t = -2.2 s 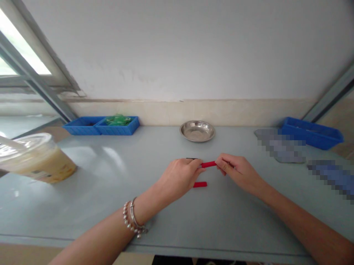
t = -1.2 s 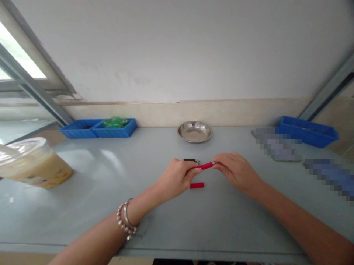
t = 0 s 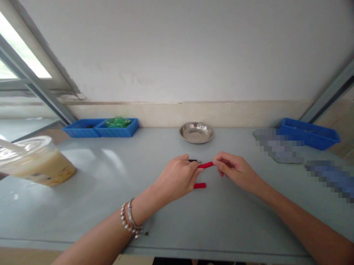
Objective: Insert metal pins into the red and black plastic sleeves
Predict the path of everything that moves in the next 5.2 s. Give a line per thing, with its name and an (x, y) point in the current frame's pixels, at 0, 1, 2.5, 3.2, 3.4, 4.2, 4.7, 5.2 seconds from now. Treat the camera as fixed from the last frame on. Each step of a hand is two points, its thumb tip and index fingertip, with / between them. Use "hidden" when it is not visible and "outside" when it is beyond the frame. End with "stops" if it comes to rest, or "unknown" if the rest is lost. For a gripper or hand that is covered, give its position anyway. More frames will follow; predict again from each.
red plastic sleeve: (206, 166) (196, 177) (198, 182) stops
red plastic sleeve: hidden hidden (200, 168) (204, 168) (205, 167) (204, 167) (200, 165) (195, 178)
bunch of metal pins: (216, 162) (230, 162) (216, 165) (217, 165) (217, 165) (217, 166) (224, 161) (228, 166)
left hand: (202, 170)/(194, 174) (193, 178)/(191, 177) (199, 172)/(196, 168) (202, 171)/(200, 168) (202, 170)/(201, 168) (201, 169)/(203, 161) (197, 165)/(200, 165) (195, 173)/(195, 172)
right hand: (215, 162)/(217, 170) (230, 165)/(227, 165) (213, 168)/(215, 174) (213, 167)/(217, 175) (212, 167)/(216, 174) (212, 169)/(213, 171) (218, 166)/(217, 163) (230, 171)/(227, 173)

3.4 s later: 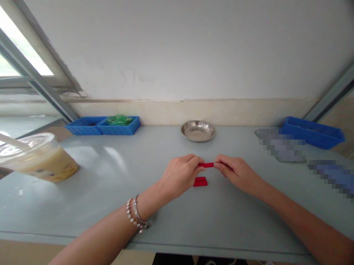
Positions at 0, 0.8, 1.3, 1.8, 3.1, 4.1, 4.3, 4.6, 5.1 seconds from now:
red plastic sleeve: (206, 165) (206, 165) (202, 163) (198, 176) stops
black plastic sleeve: (195, 162) (195, 162) (195, 162) (195, 162) (206, 165) (208, 164) stops
bunch of metal pins: (218, 163) (219, 164) (226, 159) (230, 165) hidden hidden hidden hidden hidden
left hand: (203, 168)/(202, 166) (203, 167)/(205, 159) (199, 163)/(201, 163) (196, 171)/(196, 170) (202, 168)/(203, 165) stops
right hand: (214, 165)/(218, 172) (214, 167)/(214, 169) (220, 164)/(219, 161) (231, 169)/(228, 171) (214, 164)/(216, 175) (216, 161)/(223, 172) stops

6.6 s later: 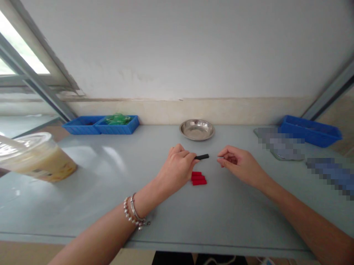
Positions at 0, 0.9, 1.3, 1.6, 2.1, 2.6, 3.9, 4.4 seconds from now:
black plastic sleeve: (202, 157) (196, 167) (196, 167) (196, 167) (196, 167) (196, 167) (196, 167) hidden
black plastic sleeve: hidden (194, 158) (192, 157) (195, 157) (207, 158) (206, 159) (209, 161) (209, 161)
left hand: (198, 162)/(196, 162) (190, 163)/(191, 164) (187, 161)/(188, 157) (189, 158)/(190, 157) (199, 160)/(201, 158) (199, 161)/(201, 160) (201, 164)/(203, 162) (201, 163)/(202, 161)
right hand: (218, 160)/(219, 162) (222, 166)/(222, 169) (222, 163)/(221, 166) (216, 162)/(216, 164) (218, 156)/(220, 168) (216, 160)/(222, 169) (217, 162)/(218, 165) (216, 160)/(223, 170)

